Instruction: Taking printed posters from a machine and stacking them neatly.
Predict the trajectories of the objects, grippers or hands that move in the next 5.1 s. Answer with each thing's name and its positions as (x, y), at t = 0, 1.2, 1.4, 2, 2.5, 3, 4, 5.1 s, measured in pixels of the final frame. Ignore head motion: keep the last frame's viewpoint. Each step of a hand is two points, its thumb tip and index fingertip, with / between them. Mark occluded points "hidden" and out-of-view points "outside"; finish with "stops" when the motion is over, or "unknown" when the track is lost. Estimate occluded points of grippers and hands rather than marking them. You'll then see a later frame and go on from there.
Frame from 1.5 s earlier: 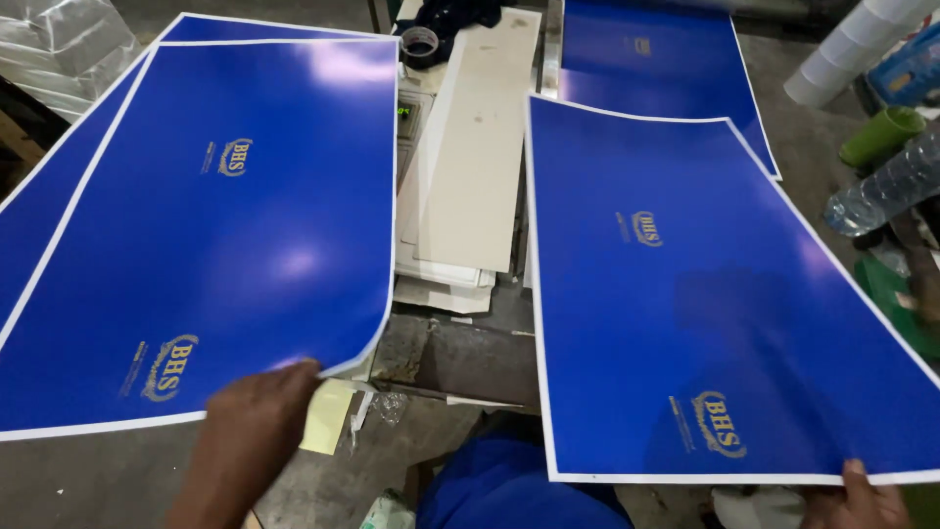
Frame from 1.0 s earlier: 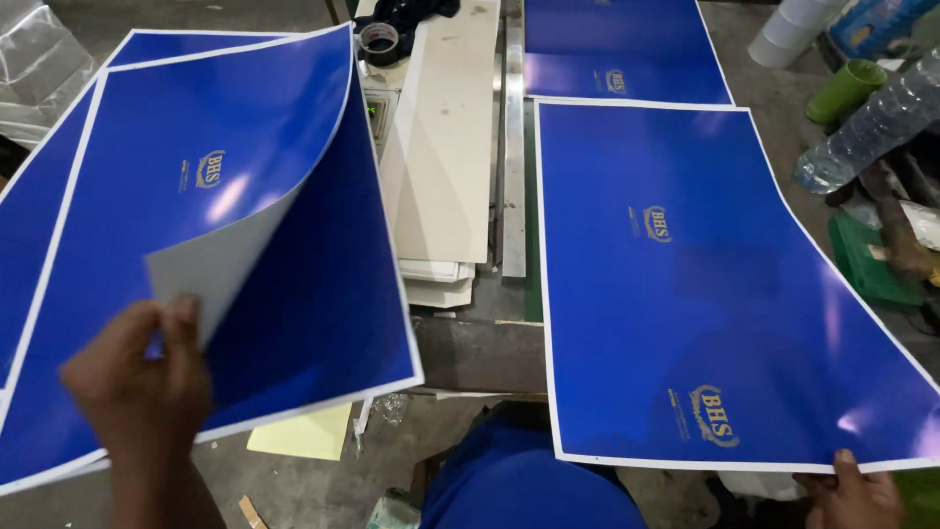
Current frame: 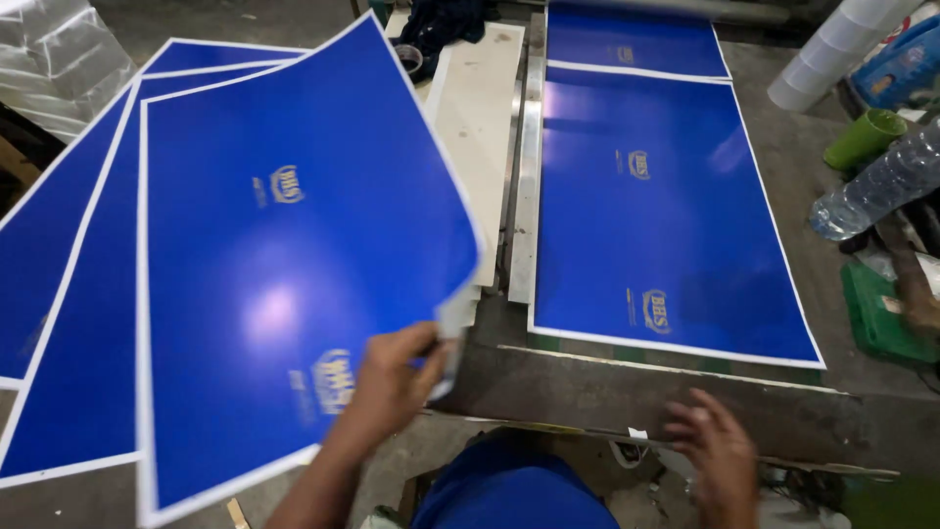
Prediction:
blue BHS poster: (294, 264) (667, 268) (681, 283) (684, 306) (675, 296) (658, 223) (627, 23) (627, 23)
blue BHS poster: (88, 360) (88, 360) (88, 360) (254, 230) (204, 238) (189, 262) (557, 259) (669, 237)
blue BHS poster: hidden hidden hidden (376, 312) (376, 312) (376, 312) (376, 312) (175, 153)
left hand: (449, 349)/(448, 338) (366, 391)/(360, 343) (362, 398)/(362, 344) (334, 339)/(340, 335) (276, 279)/(267, 297) (299, 300)/(300, 307) (527, 405)/(528, 379) (302, 267)/(298, 264)
right hand: (700, 410)/(696, 394) (777, 410)/(780, 393) (796, 433)/(804, 406) (801, 475)/(805, 459) (783, 447)/(789, 434) (747, 346)/(743, 339) (635, 385)/(641, 367) (761, 381)/(765, 366)

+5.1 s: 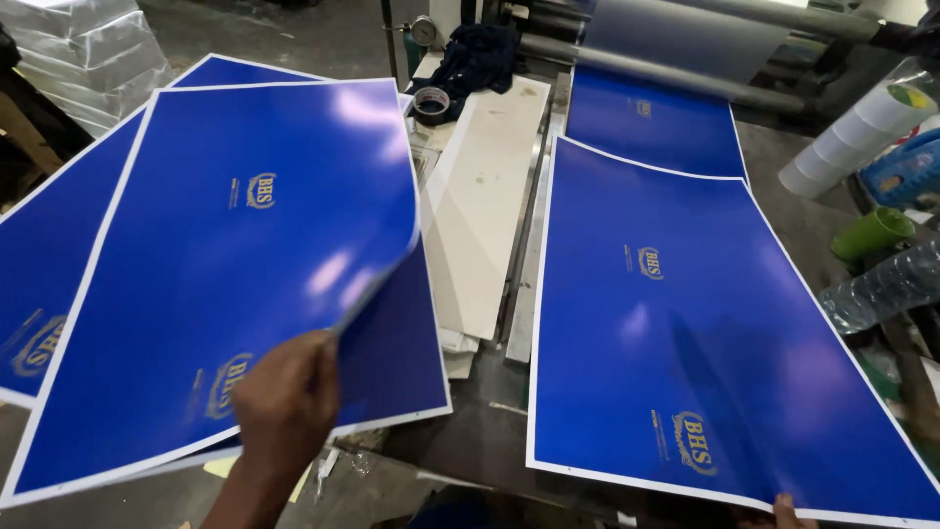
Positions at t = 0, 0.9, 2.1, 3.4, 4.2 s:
blue BHS poster: (690, 323) (700, 320) (710, 93) stops
blue BHS poster: (235, 264) (332, 161) (609, 296) (688, 321) (680, 311)
blue BHS poster: (394, 353) (394, 353) (394, 353) (256, 224) (300, 214)
left hand: (327, 345)/(324, 341) (354, 306)/(352, 303) (638, 421)/(637, 401) (334, 324)/(335, 325) (406, 305)/(400, 302)
right hand: (779, 492)/(783, 474) (766, 474)/(770, 460) (628, 429)/(601, 409) (798, 491)/(801, 483) (782, 464)/(783, 458)

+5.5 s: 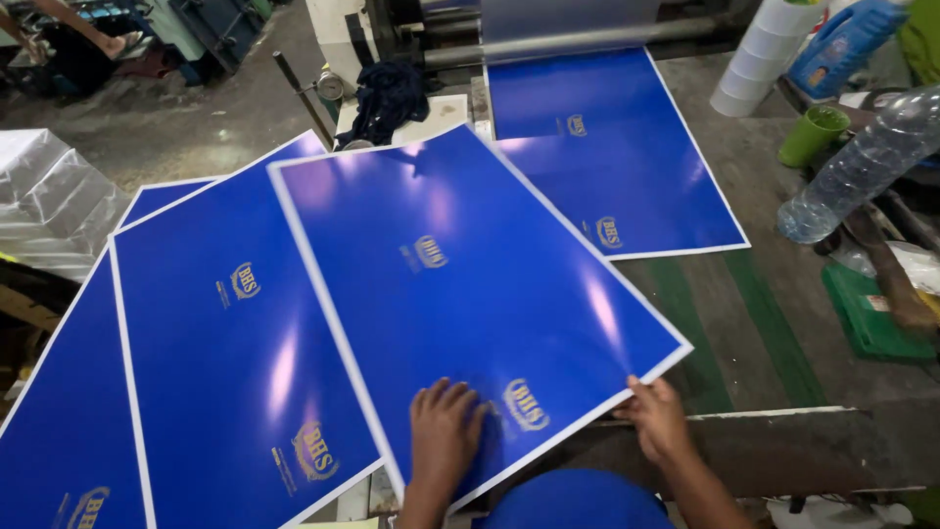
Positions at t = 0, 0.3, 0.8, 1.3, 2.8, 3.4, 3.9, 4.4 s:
blue BHS poster: (470, 301) (575, 290) (640, 301) (664, 302) (499, 152) stops
blue BHS poster: (228, 353) (228, 353) (245, 314) (277, 290) (481, 276) (601, 270) (624, 275) (651, 280)
blue BHS poster: (66, 404) (66, 404) (66, 404) (66, 404) (66, 404) (66, 404) (167, 351) (211, 309)
left hand: (483, 410)/(473, 393) (435, 439)/(408, 377) (320, 389)/(315, 369) (371, 375)/(368, 361) (548, 412)/(540, 387) (286, 481)/(223, 464) (207, 478)/(212, 488) (227, 435)/(209, 464)
right hand: (631, 381)/(627, 379) (731, 393)/(728, 382) (810, 421)/(803, 413) (829, 445)/(822, 434) (629, 386)/(626, 384) (775, 378)/(772, 360) unknown

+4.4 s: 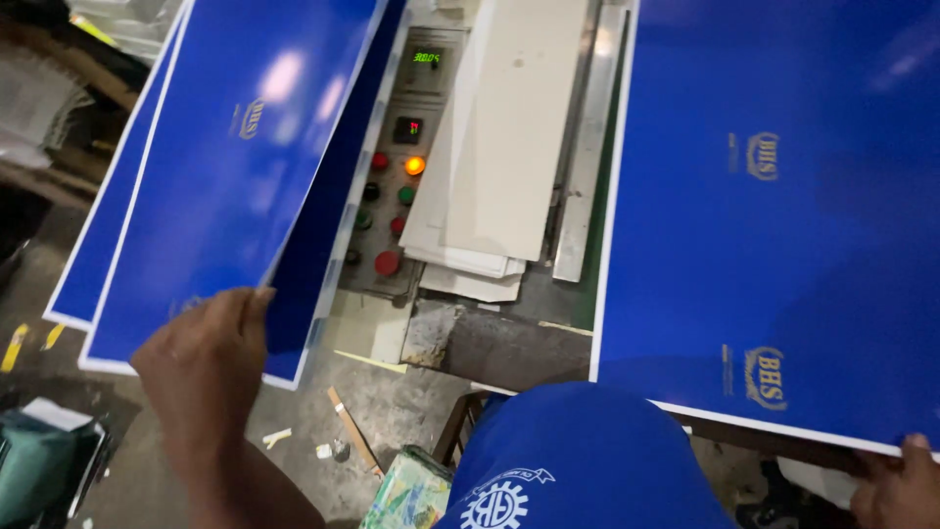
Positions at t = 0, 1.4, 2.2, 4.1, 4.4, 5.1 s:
blue BHS poster: (786, 220) outside outside outside outside hidden
blue BHS poster: (235, 169) (447, 266) (584, 255) (833, 186) (831, 104) outside
blue BHS poster: hidden hidden (560, 244) hidden (269, 97) (604, 105)
left hand: (271, 288)/(254, 312) (617, 282)/(614, 264) (632, 379)/(628, 313) unknown
right hand: (926, 448)/(927, 428) (591, 376)/(589, 334) (669, 327)/(670, 323) (835, 339)/(851, 328) (830, 244)/(843, 233) (740, 333)/(735, 299)

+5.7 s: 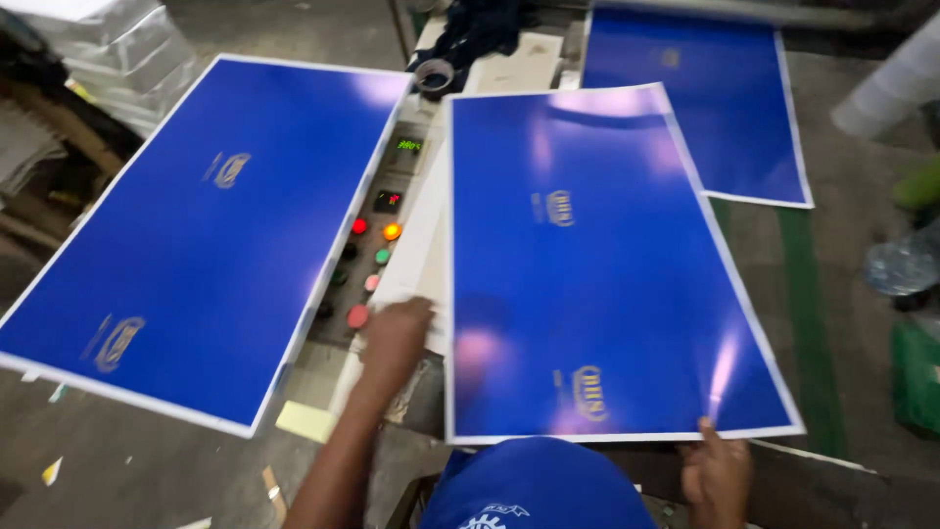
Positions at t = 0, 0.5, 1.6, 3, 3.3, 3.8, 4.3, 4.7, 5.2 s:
blue BHS poster: (595, 272) (675, 285) (707, 69) stops
blue BHS poster: (206, 242) (206, 242) (214, 205) (635, 280) (682, 283) (746, 280) (721, 256) (691, 92) (691, 92)
blue BHS poster: hidden hidden (267, 313) (267, 313) (206, 230) (210, 209) (270, 224) (306, 251) (421, 295)
left hand: (428, 320)/(428, 314) (258, 413)/(219, 422) (159, 393)/(157, 397) (286, 416)/(240, 412) (250, 401)/(220, 410) (131, 352)/(101, 366) (333, 324)/(325, 326) (437, 356)/(433, 342) (608, 389)/(598, 365)
right hand: (701, 419)/(713, 406) (812, 446)/(826, 426) (765, 378)/(771, 364) (771, 414)/(782, 395) (821, 446)/(838, 420) (832, 470)/(842, 455) (794, 426)/(799, 427) (770, 413)/(781, 405) (572, 416)/(568, 392)

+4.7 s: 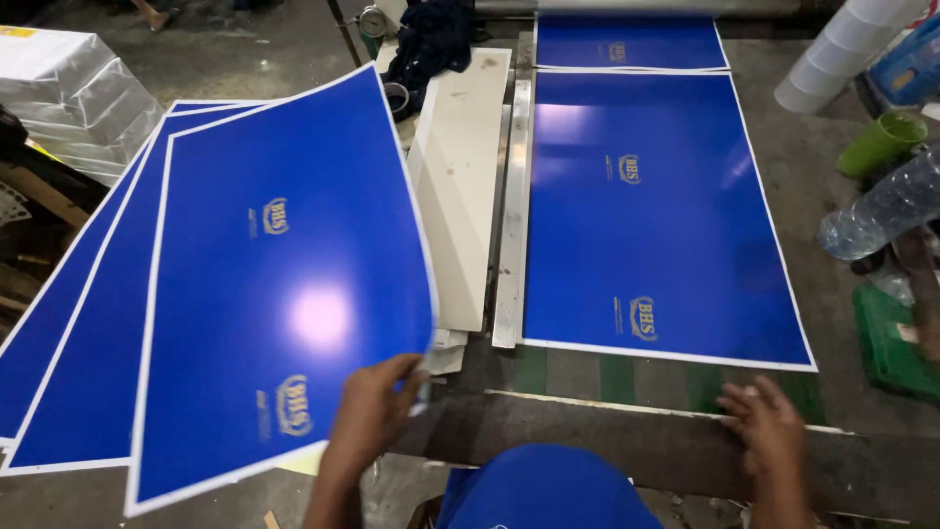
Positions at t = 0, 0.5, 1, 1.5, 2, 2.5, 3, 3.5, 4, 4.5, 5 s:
blue BHS poster: (279, 287) (402, 315) (566, 264) (660, 277) (684, 284) (669, 282) (653, 225) (633, 166) stops
blue BHS poster: (88, 367) (88, 367) (88, 367) (205, 263) (248, 248) (299, 251) (233, 252) (329, 324) (457, 282) (620, 266) (698, 279)
blue BHS poster: hidden hidden hidden hidden hidden hidden (186, 299) (186, 299) (186, 299) (186, 299) (256, 273)
left hand: (425, 373)/(420, 360) (596, 387)/(584, 364) (384, 376)/(353, 356) (286, 385)/(286, 401) (286, 362)/(268, 382) (313, 375)/(302, 391) (262, 349)/(254, 355) (531, 331)/(519, 330) (526, 395)/(514, 352) (338, 438)/(325, 398) (345, 359)/(340, 352)
right hand: (757, 389)/(767, 380) (568, 416)/(562, 392) (705, 380)/(706, 374) (816, 422)/(818, 414) (815, 448)/(820, 439) (789, 445)/(794, 433) (763, 368)/(763, 367) (586, 392)/(585, 359) (623, 388)/(617, 380) (769, 394)/(768, 380) (829, 438)/(830, 431)

